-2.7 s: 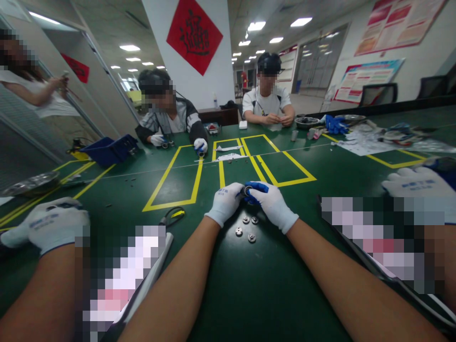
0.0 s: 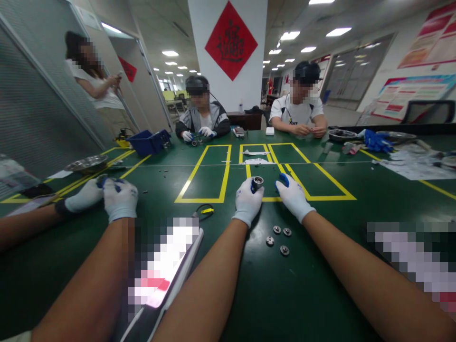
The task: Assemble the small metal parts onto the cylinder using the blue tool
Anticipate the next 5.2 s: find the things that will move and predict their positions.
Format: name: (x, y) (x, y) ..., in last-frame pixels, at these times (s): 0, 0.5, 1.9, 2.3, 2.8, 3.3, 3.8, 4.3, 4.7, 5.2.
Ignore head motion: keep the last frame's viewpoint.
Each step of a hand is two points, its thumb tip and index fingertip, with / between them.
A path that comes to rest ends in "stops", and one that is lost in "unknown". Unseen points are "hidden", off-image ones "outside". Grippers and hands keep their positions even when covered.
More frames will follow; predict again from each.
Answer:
metal cylinder housing with shaft: (257, 182) (250, 181) (248, 182) (244, 181) (247, 182) (248, 182) (247, 182) (252, 182) (255, 183) (268, 190)
left hand: (262, 188)/(260, 182) (253, 184)/(250, 179) (254, 184)/(251, 180) (252, 183)/(247, 178) (253, 183)/(249, 180) (253, 184)/(250, 180) (253, 184)/(250, 180) (256, 186)/(254, 180) (259, 188)/(257, 181) (268, 195)/(271, 186)

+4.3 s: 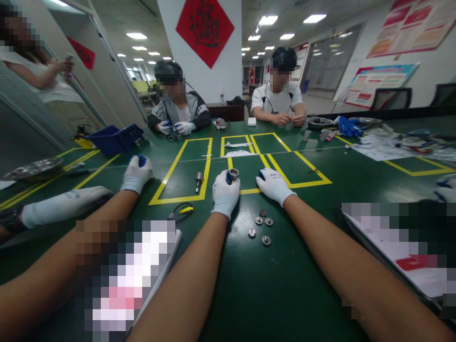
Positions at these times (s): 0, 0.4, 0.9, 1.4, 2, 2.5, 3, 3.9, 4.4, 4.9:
metal cylinder housing with shaft: (233, 176) (236, 177) (249, 183) (262, 183) (291, 177) stops
metal cylinder housing with shaft: (199, 179) (199, 179) (199, 179) (199, 179) (199, 176) (221, 177) (246, 185) (244, 179) (243, 177) (249, 182)
left hand: (237, 180)/(235, 174) (240, 181)/(237, 174) (249, 187)/(252, 178) (231, 181)/(227, 166) (208, 186)/(200, 179) (223, 183)/(221, 175) (239, 190)/(249, 180) (251, 184)/(250, 175) (251, 183)/(248, 175) (256, 188)/(254, 181)
right hand: (256, 178)/(259, 174) (261, 170)/(262, 175) (255, 185)/(256, 178) (259, 186)/(264, 183) (291, 181)/(294, 180) (280, 180)/(285, 170) (275, 184)/(279, 182) (273, 187)/(277, 184) (271, 192)/(273, 192) (269, 192)/(273, 196)

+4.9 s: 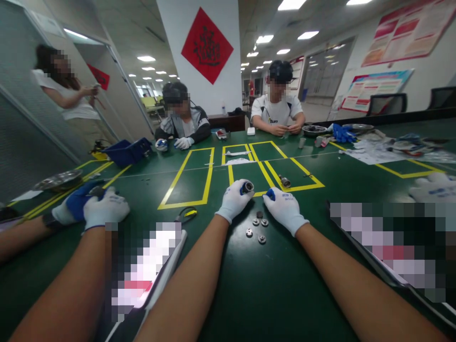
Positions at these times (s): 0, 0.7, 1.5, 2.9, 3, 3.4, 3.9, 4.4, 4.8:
small dark gear: (259, 215) (259, 215) (259, 215) (261, 205) (261, 206) (258, 205) (257, 203) hidden hidden
left hand: (252, 192)/(251, 186) (253, 192)/(252, 186) (253, 192)/(253, 186) (252, 191)/(252, 183) (252, 192)/(253, 184) (252, 192)/(252, 183) (252, 192)/(253, 184) (258, 195)/(260, 185) (258, 196)/(260, 185)
right hand: (265, 195)/(269, 199) (263, 198)/(264, 198) (264, 211)/(265, 216) (263, 204)/(264, 205) (263, 203)/(264, 205) (260, 202)/(260, 200) (258, 204)/(259, 205) (259, 192)/(257, 186) (260, 193)/(257, 191)

